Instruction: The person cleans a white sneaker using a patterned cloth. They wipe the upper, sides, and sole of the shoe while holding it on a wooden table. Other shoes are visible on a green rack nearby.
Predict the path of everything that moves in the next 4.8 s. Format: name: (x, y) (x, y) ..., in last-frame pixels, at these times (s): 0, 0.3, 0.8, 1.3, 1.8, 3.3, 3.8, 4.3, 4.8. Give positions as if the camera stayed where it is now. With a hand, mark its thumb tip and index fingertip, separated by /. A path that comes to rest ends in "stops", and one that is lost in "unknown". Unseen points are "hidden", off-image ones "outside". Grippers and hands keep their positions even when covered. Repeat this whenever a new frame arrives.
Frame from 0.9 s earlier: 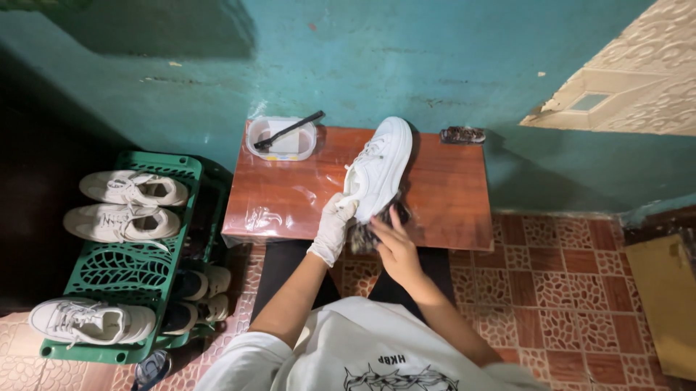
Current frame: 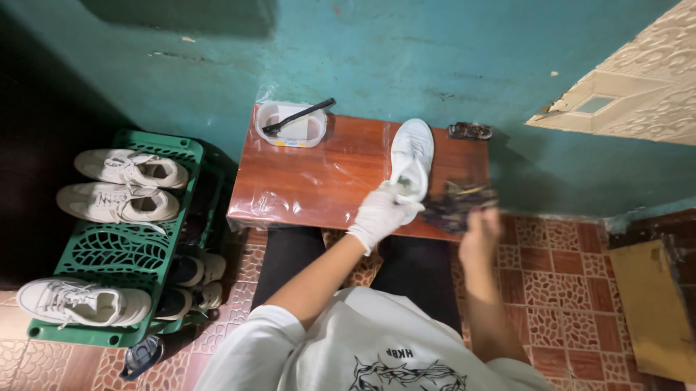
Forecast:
white sneaker: (410, 166) (414, 170) (411, 161) (444, 166) (449, 163) (416, 174) (407, 165) stops
dark floral patterned cloth: (459, 206) (461, 181) (358, 175) (363, 168) (352, 203) (385, 134) (364, 198) (462, 194) (485, 184)
left hand: (417, 206)/(408, 186) (376, 175)/(352, 143) (349, 201)/(349, 167) (395, 173)/(398, 151) (380, 225)/(395, 209) (402, 132)/(410, 122) (383, 169)/(384, 163) (432, 151)/(447, 153) (465, 156)/(444, 133)
right hand: (469, 209)/(472, 209) (474, 188)/(480, 179) (380, 205)/(384, 190) (455, 208)/(464, 200) (466, 200)/(465, 196) (411, 209)/(418, 219) (396, 214)/(410, 196) (494, 201)/(471, 166) (502, 195)/(507, 189)

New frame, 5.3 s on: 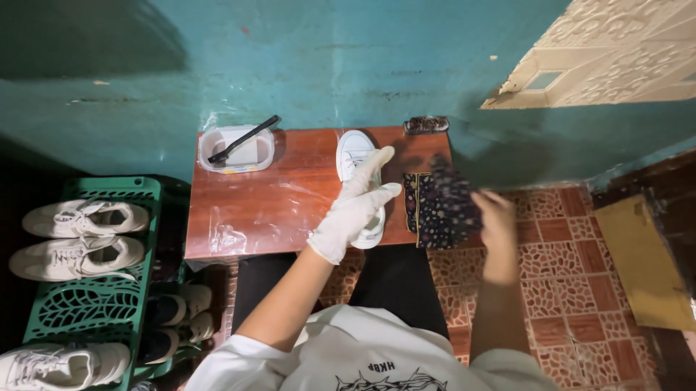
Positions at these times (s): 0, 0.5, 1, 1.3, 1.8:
dark floral patterned cloth: (444, 206) (434, 206) (432, 210) (466, 186) (416, 201)
left hand: (406, 184)/(395, 146) (378, 189)/(374, 160) (378, 229)/(369, 202) (352, 238)/(349, 214) (341, 241)/(334, 220)
right hand: (468, 189)/(474, 185) (443, 200)/(442, 198) (443, 200)/(462, 192) (466, 181)/(471, 171) (440, 196)/(442, 186)

